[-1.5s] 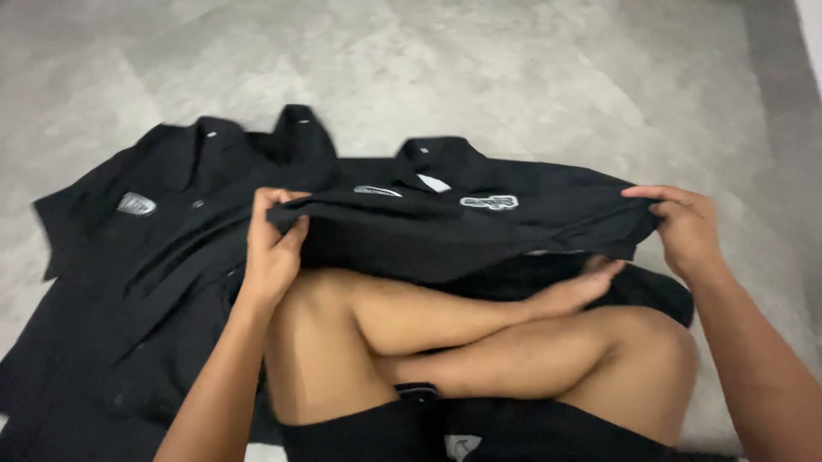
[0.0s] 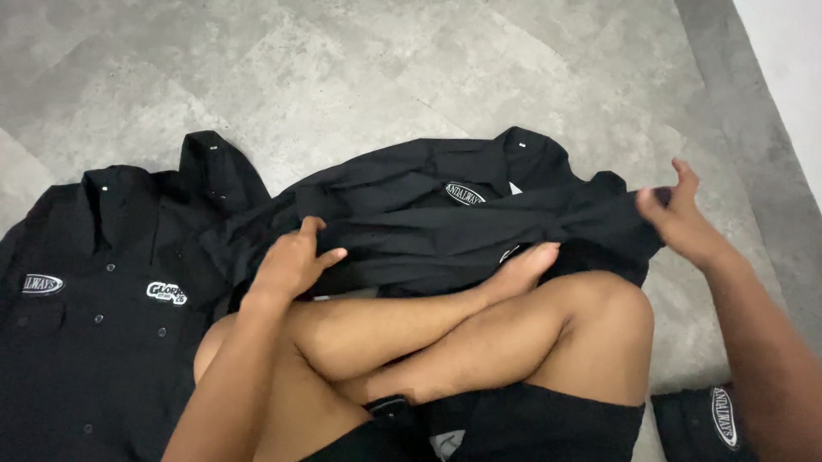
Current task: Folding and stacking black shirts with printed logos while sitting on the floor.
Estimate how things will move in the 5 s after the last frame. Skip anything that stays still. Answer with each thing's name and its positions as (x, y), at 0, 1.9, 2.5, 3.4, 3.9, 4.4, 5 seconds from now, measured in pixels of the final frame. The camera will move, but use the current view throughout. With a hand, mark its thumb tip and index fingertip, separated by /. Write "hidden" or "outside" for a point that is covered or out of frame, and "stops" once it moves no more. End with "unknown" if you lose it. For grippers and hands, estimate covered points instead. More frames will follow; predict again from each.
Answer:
black long-sleeved shirt with white lettering: (443, 228) (489, 259) (411, 147) (413, 150) (420, 160) (417, 155) (413, 148)
left hand: (341, 252)/(320, 232) (305, 216)/(299, 198) (326, 145)/(267, 105) (382, 240)/(340, 219) (319, 216)/(322, 200) (373, 232)/(351, 182) (353, 185)/(348, 186)
right hand: (642, 190)/(678, 163) (743, 207)/(732, 156) (565, 70)/(600, 15) (525, 159)/(557, 156) (561, 153)/(570, 136) (504, 221)/(503, 150) (499, 178)/(491, 160)

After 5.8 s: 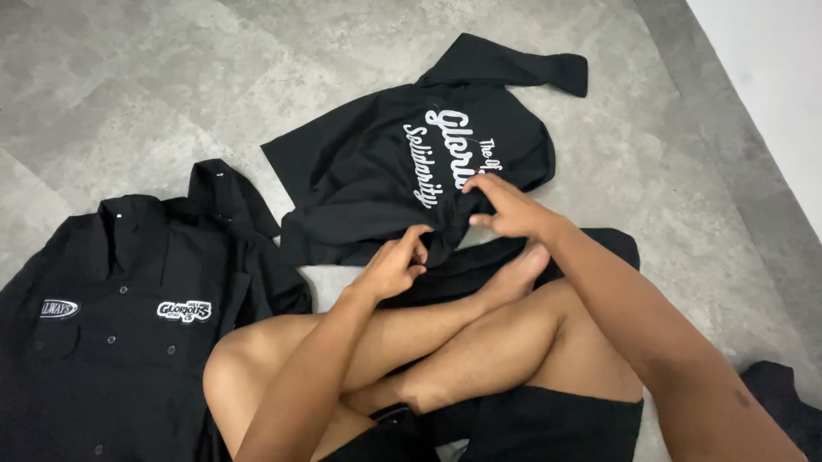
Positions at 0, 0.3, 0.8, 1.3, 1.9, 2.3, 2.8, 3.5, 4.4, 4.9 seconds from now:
black long-sleeved shirt with white lettering: (408, 169) (406, 165) (409, 169) (411, 165) (411, 170) (409, 169) (410, 174) (415, 180) (441, 165) (434, 175)
left hand: (424, 269)/(430, 232) (419, 248)/(414, 210) (401, 230)/(383, 240) (320, 211)/(292, 211) (424, 265)/(409, 238) (417, 237)/(427, 230) (401, 250)/(410, 246) (398, 257)/(394, 244) (382, 259)/(373, 217) (322, 294)/(330, 251)
right hand: (470, 223)/(466, 192) (448, 272)/(418, 218) (488, 213)/(456, 212) (504, 214)/(491, 207) (489, 187)/(487, 192) (476, 252)/(468, 169) (490, 242)/(490, 243) (503, 194)/(504, 189) (547, 208)/(523, 167) (488, 238)/(481, 235)

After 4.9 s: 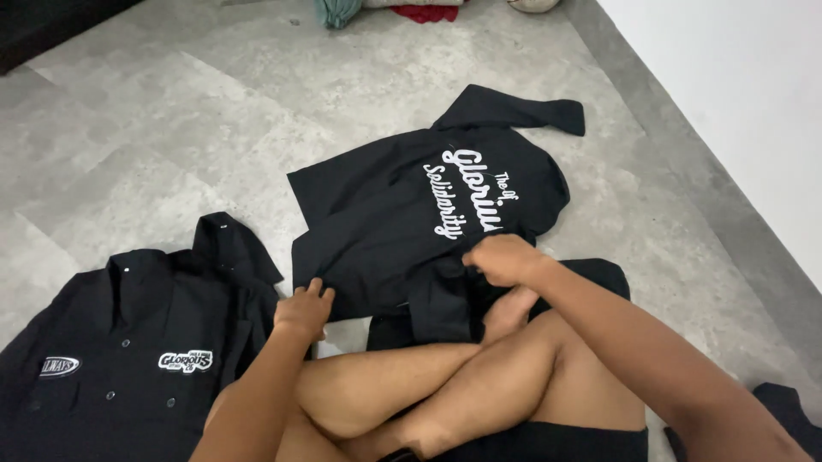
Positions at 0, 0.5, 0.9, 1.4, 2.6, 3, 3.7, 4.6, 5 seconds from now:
left hand: (320, 336)/(328, 293) (326, 305)/(333, 296) (320, 301)/(318, 281) (303, 293)/(304, 279) (297, 266)/(294, 263) (306, 263)/(299, 262) (314, 241)/(317, 232) (318, 266)/(297, 242) (310, 281)/(298, 264)
right hand: (479, 272)/(472, 270) (508, 256)/(503, 240) (534, 218)/(532, 209) (511, 244)/(518, 217) (493, 206)/(528, 152) (515, 224)/(518, 192) (525, 237)/(536, 206) (525, 248)/(535, 194) (532, 234)/(531, 187)

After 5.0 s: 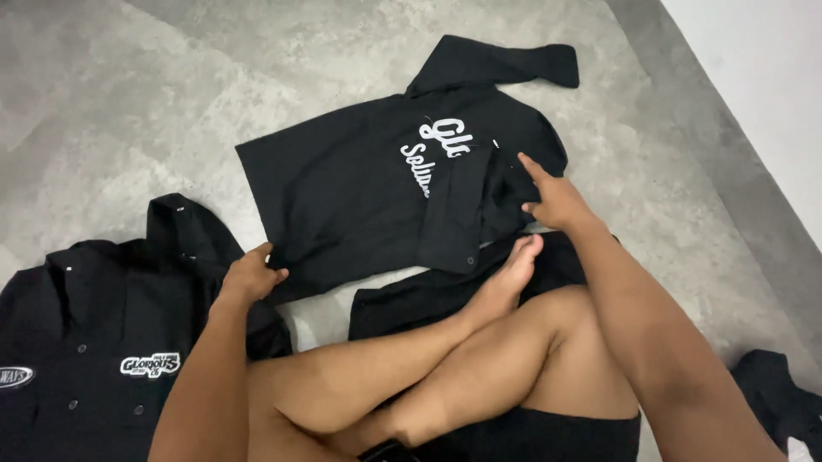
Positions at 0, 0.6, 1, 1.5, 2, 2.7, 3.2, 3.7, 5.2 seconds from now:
left hand: (282, 267)/(269, 248) (265, 254)/(260, 247) (264, 251)/(258, 249) (246, 248)/(235, 249) (257, 257)/(237, 247) (323, 235)/(305, 219) (375, 294)/(359, 242) (386, 247)/(364, 229) (333, 278)/(332, 252)
right hand: (522, 210)/(522, 156) (516, 185)/(498, 166) (495, 187)/(501, 137) (506, 189)/(517, 176) (510, 178)/(520, 176) (490, 209)/(510, 167) (494, 206)/(514, 172) (493, 204)/(509, 177) (505, 179)/(497, 176)

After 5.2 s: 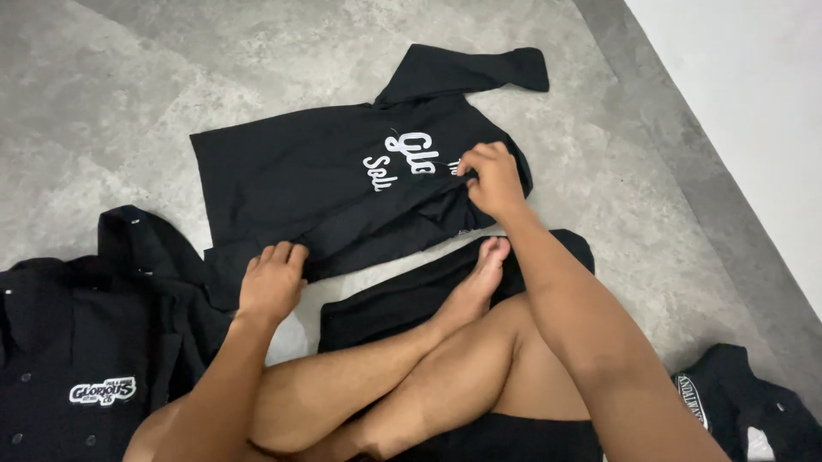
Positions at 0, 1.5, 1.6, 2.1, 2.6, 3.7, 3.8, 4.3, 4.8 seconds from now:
left hand: (302, 286)/(299, 260) (295, 293)/(275, 292) (289, 285)/(259, 275) (267, 270)/(249, 273) (248, 259)/(207, 252) (301, 260)/(279, 259) (294, 256)/(277, 262) (295, 261)/(272, 258) (301, 277)/(275, 267)
right hand: (473, 180)/(464, 177) (463, 226)/(460, 218) (456, 222)/(457, 219) (469, 205)/(466, 190) (464, 226)/(467, 217) (465, 201)/(477, 205) (459, 196)/(470, 193) (450, 217)/(458, 207) (463, 225)/(459, 219)

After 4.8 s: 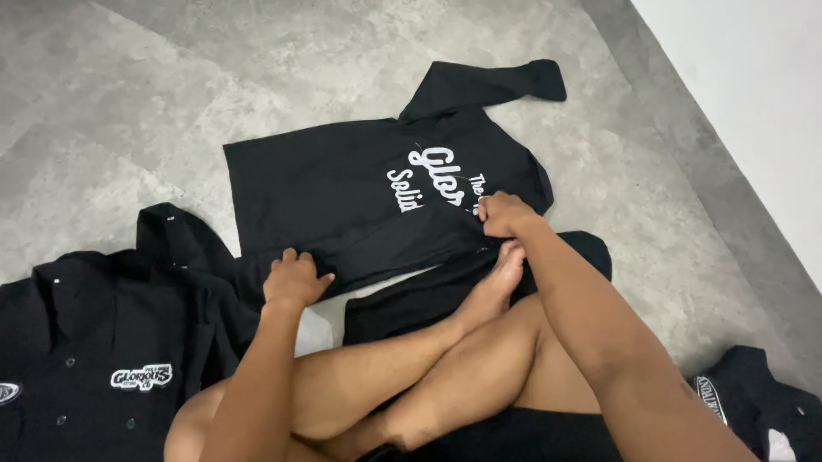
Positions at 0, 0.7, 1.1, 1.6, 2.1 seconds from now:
left hand: (331, 276)/(306, 266) (273, 156)/(262, 131) (277, 163)/(261, 150) (258, 210)/(259, 200) (259, 248)/(263, 231)
right hand: (487, 229)/(483, 224) (514, 120)/(510, 86) (509, 100)/(499, 102) (566, 162)/(555, 153) (513, 181)/(517, 170)

